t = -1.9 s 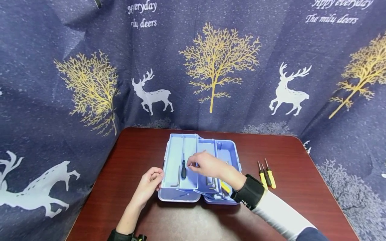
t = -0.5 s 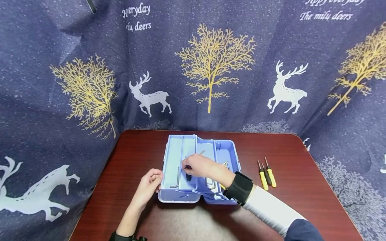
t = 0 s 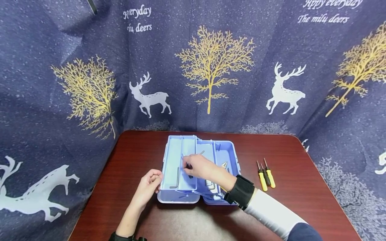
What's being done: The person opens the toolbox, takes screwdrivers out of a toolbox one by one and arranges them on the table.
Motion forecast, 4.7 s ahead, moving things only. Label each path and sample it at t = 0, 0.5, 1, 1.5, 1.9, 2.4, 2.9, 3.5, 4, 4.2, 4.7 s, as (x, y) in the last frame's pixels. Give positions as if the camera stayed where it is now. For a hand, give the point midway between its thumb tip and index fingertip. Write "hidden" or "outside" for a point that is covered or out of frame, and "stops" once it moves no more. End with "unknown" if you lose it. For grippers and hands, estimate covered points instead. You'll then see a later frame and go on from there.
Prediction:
black-handled screwdriver: (189, 170) (193, 161) (212, 160) (241, 166) (264, 170) (274, 173) (273, 174) stops
right hand: (184, 170) (190, 166) (210, 164) (239, 164) (262, 168) (277, 173) (274, 174) (273, 174) (274, 173) (274, 174) (275, 171)

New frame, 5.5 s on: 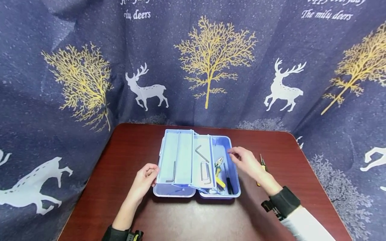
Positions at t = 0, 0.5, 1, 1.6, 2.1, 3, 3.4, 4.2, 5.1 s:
right hand: (229, 154) (197, 167) (196, 173) (196, 173) (195, 172) (198, 172) (200, 172) (195, 166) (199, 163)

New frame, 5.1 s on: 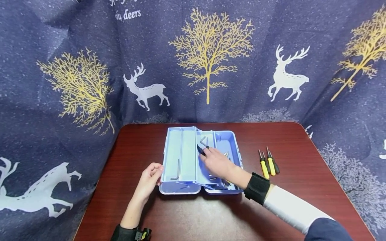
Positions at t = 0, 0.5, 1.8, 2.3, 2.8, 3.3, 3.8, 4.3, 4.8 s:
black-handled screwdriver: (202, 152) hidden (249, 142) (281, 159) (280, 165) stops
right hand: (202, 160) (200, 155) (253, 148) (283, 162) (282, 168) (281, 168) (284, 165) (265, 147) (224, 141)

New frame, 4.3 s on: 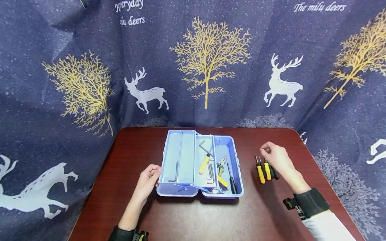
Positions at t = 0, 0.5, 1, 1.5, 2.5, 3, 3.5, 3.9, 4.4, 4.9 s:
yellow-handled screwdriver: (205, 162) (205, 162) (205, 162) (206, 163) (237, 159) (277, 161) (283, 169) (280, 168) stops
right hand: (261, 151) (222, 144) (203, 160) (201, 163) (232, 155) (275, 157) (284, 166) (280, 166) (280, 165) (279, 162)

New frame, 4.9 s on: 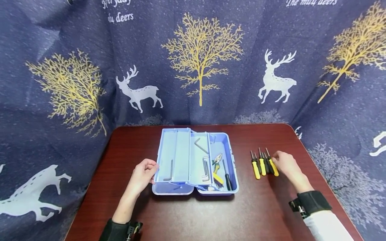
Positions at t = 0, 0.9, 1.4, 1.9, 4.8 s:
right hand: (274, 159) (215, 171) (214, 174) unknown

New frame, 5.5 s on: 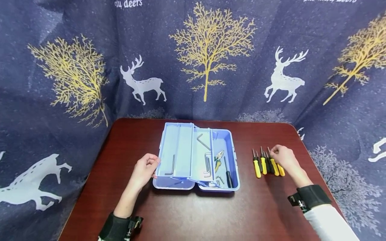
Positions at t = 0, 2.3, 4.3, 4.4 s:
black-handled screwdriver: (229, 177) (227, 178) (283, 166) (283, 167)
right hand: (272, 155) (221, 173) (285, 164) (285, 163)

